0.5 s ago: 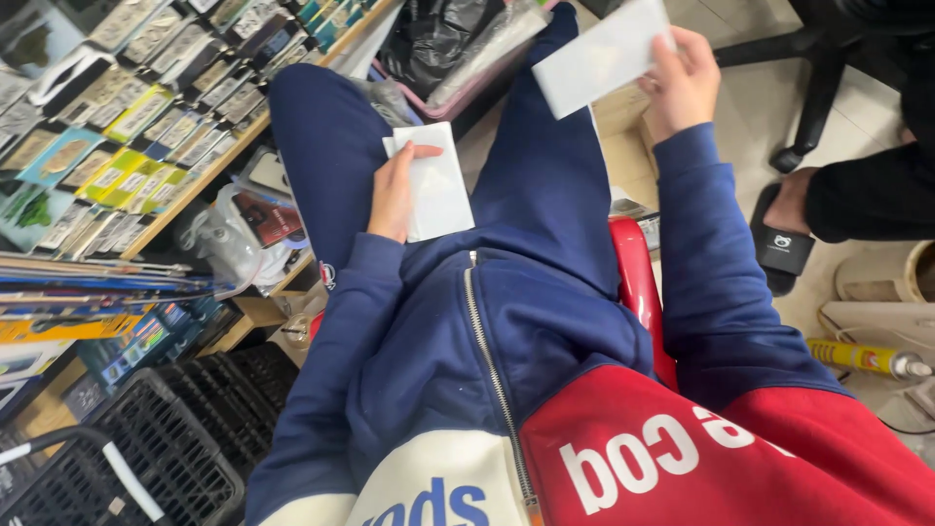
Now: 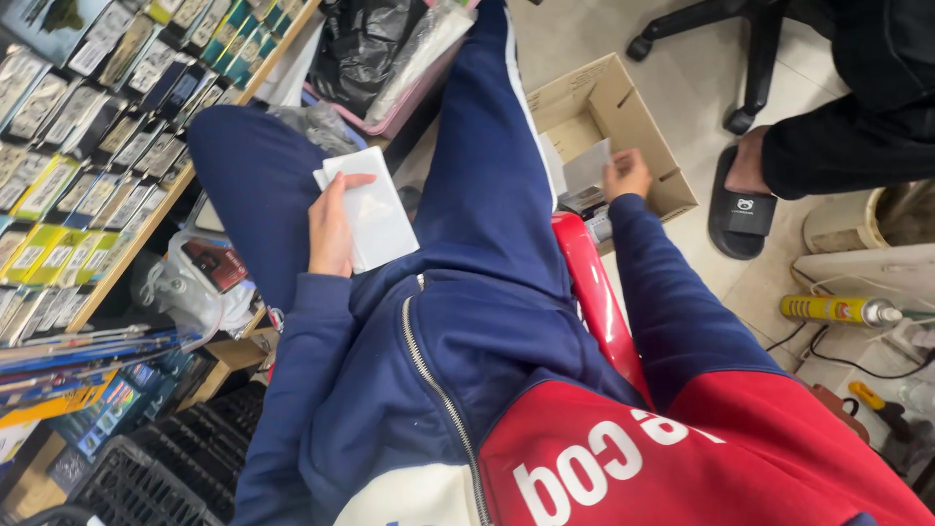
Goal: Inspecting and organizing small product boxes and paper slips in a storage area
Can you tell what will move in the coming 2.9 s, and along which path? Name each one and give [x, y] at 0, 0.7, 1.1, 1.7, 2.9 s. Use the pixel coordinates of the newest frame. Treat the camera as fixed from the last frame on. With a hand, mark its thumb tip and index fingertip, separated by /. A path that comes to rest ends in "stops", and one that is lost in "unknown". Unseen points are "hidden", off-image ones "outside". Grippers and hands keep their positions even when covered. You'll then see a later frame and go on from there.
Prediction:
single white flat packet: [587, 168] [549, 167] hidden hidden hidden
left hand: [344, 175]/[375, 176] [346, 178]/[372, 172] [347, 189]/[345, 165] [367, 185]/[363, 173] [391, 208]/[384, 195]
right hand: [606, 163]/[613, 157] [566, 183]/[563, 174] [452, 69]/[446, 66] [387, 130]/[384, 126] [382, 127]/[385, 128]

